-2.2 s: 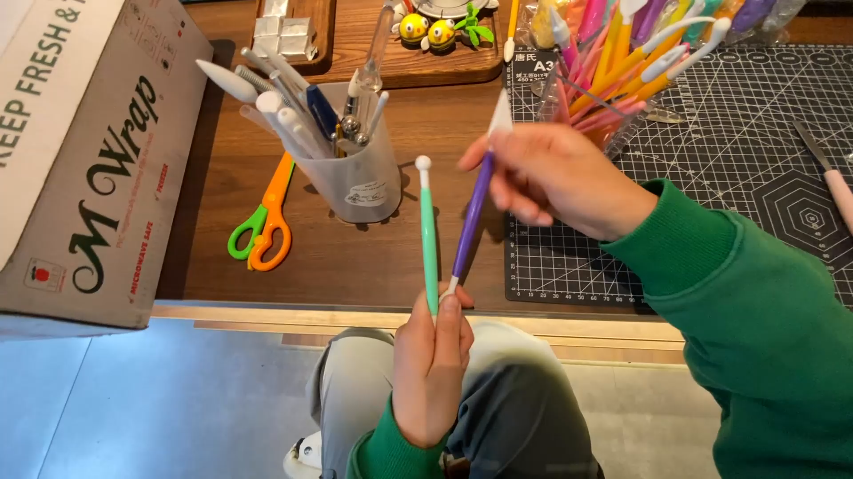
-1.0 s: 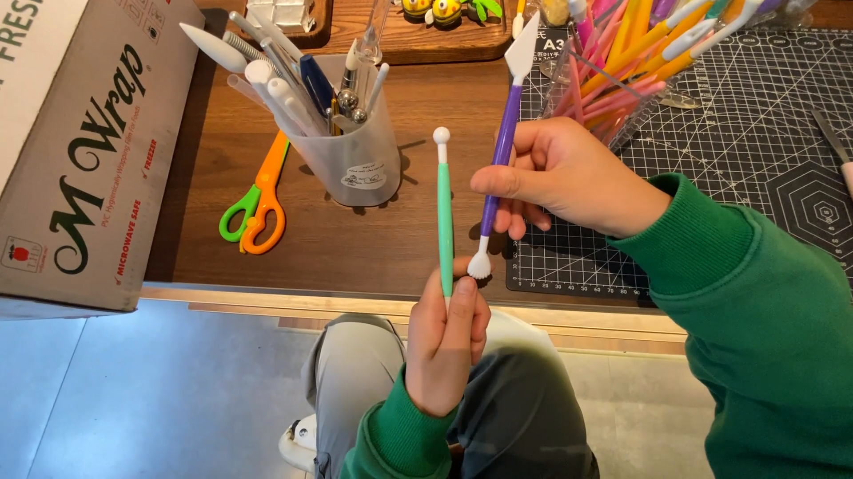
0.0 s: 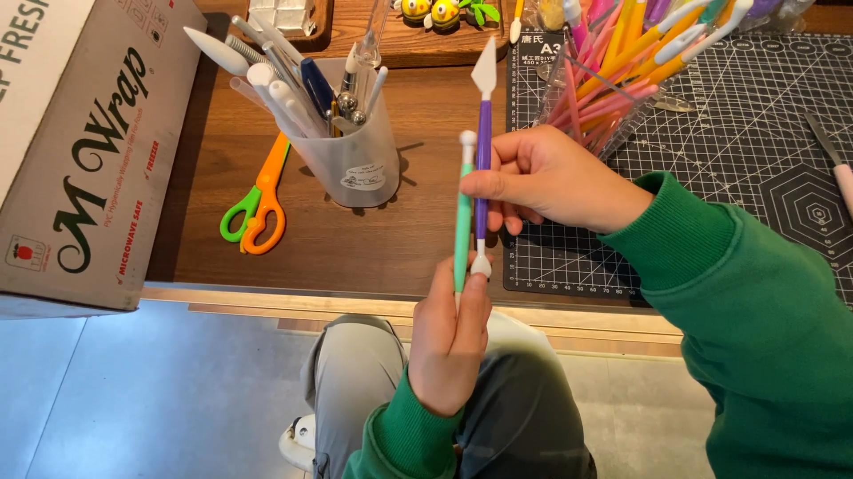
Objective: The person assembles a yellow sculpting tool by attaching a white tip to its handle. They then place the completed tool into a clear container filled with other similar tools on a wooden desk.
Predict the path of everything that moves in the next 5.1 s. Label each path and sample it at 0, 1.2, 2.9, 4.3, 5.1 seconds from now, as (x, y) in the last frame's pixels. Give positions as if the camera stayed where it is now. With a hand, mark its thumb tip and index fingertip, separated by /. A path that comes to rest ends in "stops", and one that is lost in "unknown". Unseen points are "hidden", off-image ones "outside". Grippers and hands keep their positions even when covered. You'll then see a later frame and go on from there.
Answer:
mint green ball-tipped sculpting tool: (462, 226) (457, 142) (467, 141) stops
purple double-ended sculpting tool: (484, 162) (481, 109) (472, 113) stops
yellow sculpting tool handle: hidden hidden (761, 107) (473, 163) (466, 163)
white pointed blade tip: hidden hidden (592, 196) (526, 97) (512, 99)
left hand: (476, 276)/(493, 268) (447, 181)/(424, 183) (474, 189)/(450, 142) (477, 183)/(451, 194) (470, 187)/(449, 196)
right hand: (464, 186)/(474, 204) outside outside/(815, 24) (505, 92)/(523, 126) (505, 109)/(477, 98)

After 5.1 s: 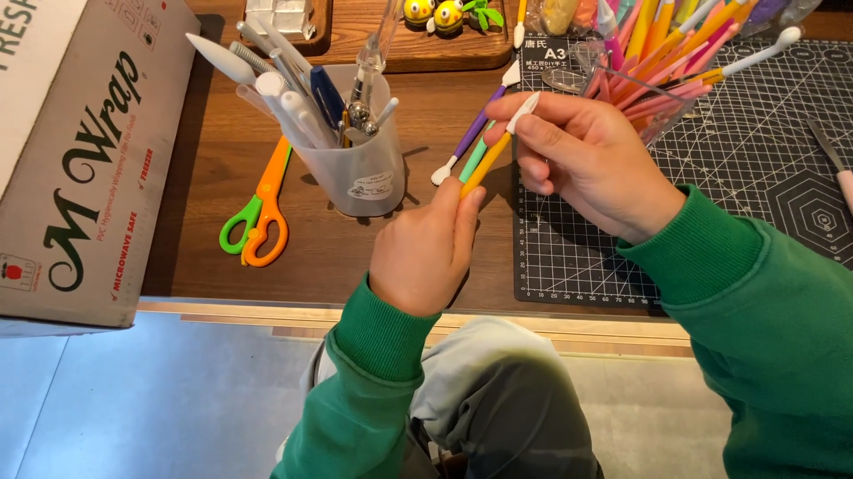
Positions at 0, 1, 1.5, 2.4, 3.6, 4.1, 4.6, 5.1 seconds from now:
white pointed blade tip: (524, 112) (534, 111) (523, 108) (523, 128) (522, 139) (523, 142) stops
left hand: (479, 200)/(457, 209) (482, 205)/(458, 213) (474, 202)/(456, 214) (476, 203)/(457, 215) (471, 210)/(454, 219) (469, 210)/(454, 220) stops
right hand: (519, 123)/(489, 111) (525, 111)/(502, 131) (528, 108)/(491, 114) (531, 110)/(503, 129) (526, 145)/(535, 135) (518, 158)/(538, 140) (522, 157)/(528, 150) (531, 147)/(527, 149)

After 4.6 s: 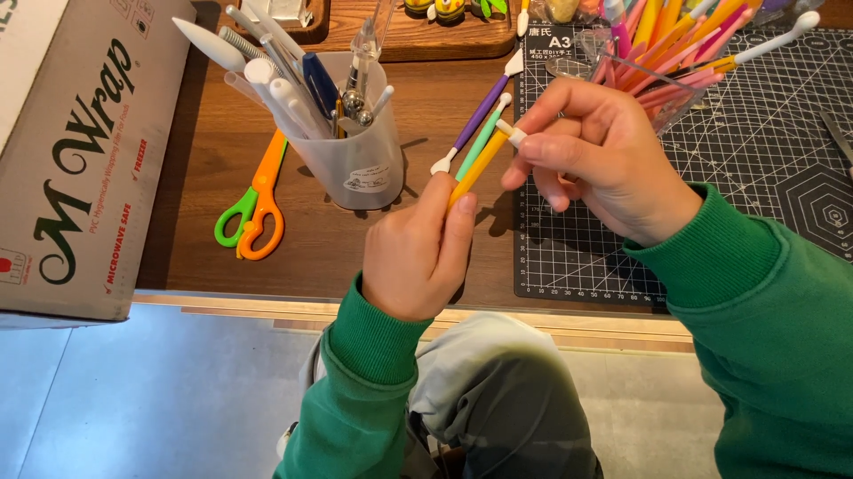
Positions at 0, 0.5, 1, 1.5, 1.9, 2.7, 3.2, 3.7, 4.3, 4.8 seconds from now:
yellow sculpting tool handle: (467, 181) (472, 181) (472, 188) (471, 188) (467, 174) (467, 171) (471, 164) (469, 158) (470, 161) (478, 166)
white pointed blade tip: (518, 138) (522, 137) (535, 162) (535, 179) (539, 163) (533, 154) (547, 131) (546, 126) (549, 122) (567, 107)
left hand: (465, 202)/(451, 215) (461, 202)/(471, 197) (459, 192)/(488, 154) (460, 191)/(488, 158) (455, 182)/(478, 143) (454, 184)/(477, 146) (452, 181)/(471, 134) (450, 185)/(465, 138) (447, 180)/(467, 136) (460, 187)/(476, 143)
right hand: (522, 147)/(528, 140) (532, 136)/(527, 138) (545, 160)/(533, 159) (536, 187)/(533, 167) (540, 178)/(548, 154) (541, 170)/(551, 149) (557, 121)/(557, 114) (555, 134)/(576, 119) (563, 118)/(560, 107) (647, 290)/(644, 313)

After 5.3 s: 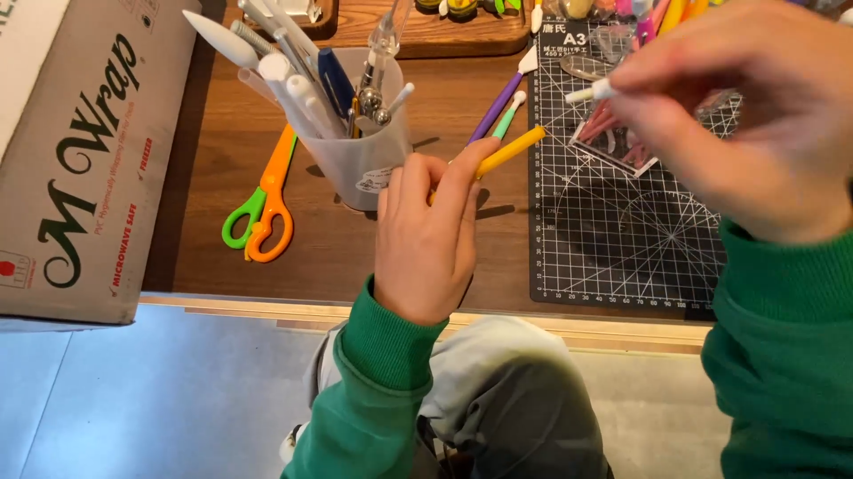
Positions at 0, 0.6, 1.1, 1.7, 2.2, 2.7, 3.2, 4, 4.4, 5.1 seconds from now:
yellow sculpting tool handle: (490, 162) (490, 161) (495, 166) (493, 171) (493, 171) (507, 188) stops
white pointed blade tip: (601, 89) (571, 121) (569, 129) (552, 140) (547, 141) (562, 120) (568, 112) (550, 115) stops
left hand: (469, 187)/(489, 142) (469, 185)/(489, 141) (473, 187)/(494, 140) (478, 193)/(486, 156) (481, 192)/(491, 160) (493, 208)/(527, 217) (492, 210)/(508, 215) (490, 207)/(511, 228) stops
right hand: (619, 99)/(631, 78) (582, 120)/(586, 105) (577, 129)/(578, 116) (567, 140)/(558, 128) (557, 140)/(550, 132) (564, 130)/(512, 118) (550, 121)/(556, 131) (562, 109)/(531, 112) (560, 109)/(538, 117) (562, 109)/(514, 95)

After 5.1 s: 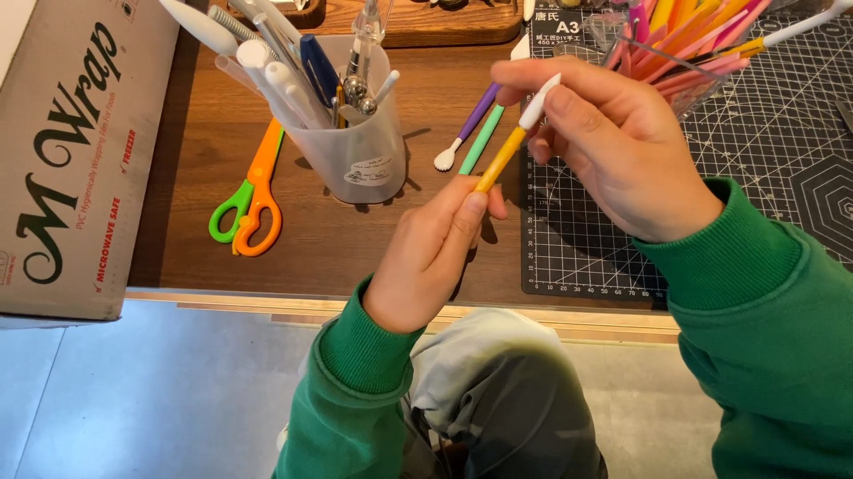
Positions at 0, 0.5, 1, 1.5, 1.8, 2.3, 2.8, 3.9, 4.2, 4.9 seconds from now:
yellow sculpting tool handle: (492, 174) (501, 179) (495, 175) (503, 180) (501, 181) (493, 182) (445, 196) (404, 179) (401, 184) (397, 180)
white pointed blade tip: (540, 102) (549, 112) (544, 102) (549, 118) (547, 120) (539, 110) (382, 140) (303, 165) (296, 180) (294, 171)
white star-shaped cone tip: hidden hidden hidden hidden hidden hidden (498, 239) (508, 195) (489, 187) (500, 184)
left hand: (476, 197)/(498, 218) (486, 201)/(506, 223) (480, 198)/(501, 220) (486, 202)/(506, 226) (486, 204)/(505, 225) (485, 202)/(503, 220) (461, 205)/(460, 200) (420, 180)/(421, 175) (415, 182)/(417, 177) (413, 177)/(415, 172)
right hand: (551, 95)/(503, 81) (549, 97)/(552, 114) (556, 99)/(502, 94) (544, 99)/(563, 126) (540, 104)/(566, 128) (525, 118)/(545, 141) (516, 125)/(475, 159) (490, 207)/(516, 210) (493, 181)/(540, 221) (489, 200)/(498, 184)

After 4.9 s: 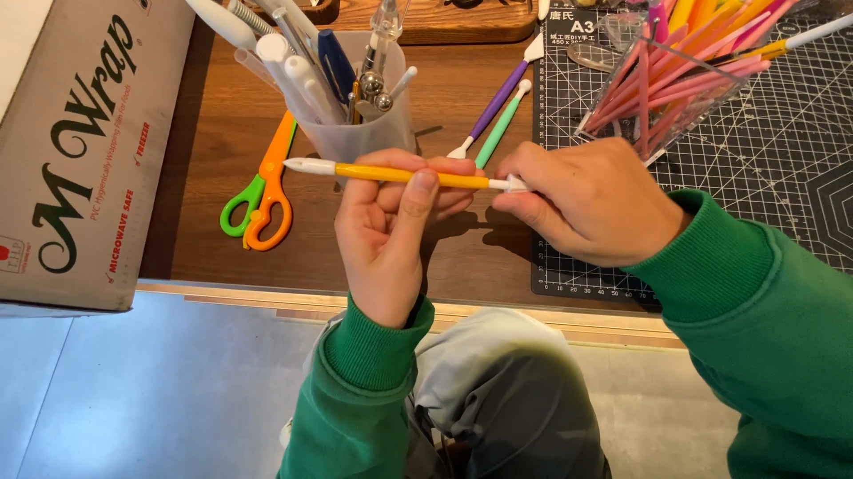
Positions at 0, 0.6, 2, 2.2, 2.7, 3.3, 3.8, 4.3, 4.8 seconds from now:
yellow sculpting tool handle: (411, 177) (404, 172) (501, 199) (502, 201) (394, 172) (392, 173) (390, 175) (391, 183) (358, 148)
white pointed blade tip: (309, 166) (301, 170) (481, 211) (482, 215) (300, 182) (299, 177) (297, 174) (308, 178) (295, 182)
white star-shaped cone tip: (513, 184) (511, 171) hidden hidden (524, 158) (527, 142) (515, 174) (511, 170) (528, 139)
frosted plastic cup of pens and tools: (360, 128) (360, 128) (360, 128) (360, 128) (360, 128) (360, 128) (360, 128) (360, 128) (337, 91)
left hand: (427, 174)/(430, 170) (423, 171)/(424, 167) (510, 207)/(505, 189) (506, 210)/(504, 189) (412, 171)/(419, 167) (397, 172)/(402, 168) (396, 173)/(400, 169) (390, 184)/(392, 172) (359, 146)/(364, 141)
right hand: (501, 199)/(510, 183) (499, 179)/(511, 210) (521, 156)/(536, 209) (525, 158)/(530, 206) (528, 160)/(529, 183) (528, 154)/(511, 149) (508, 200)/(497, 172) (517, 167)/(488, 168) (522, 138)/(525, 143)

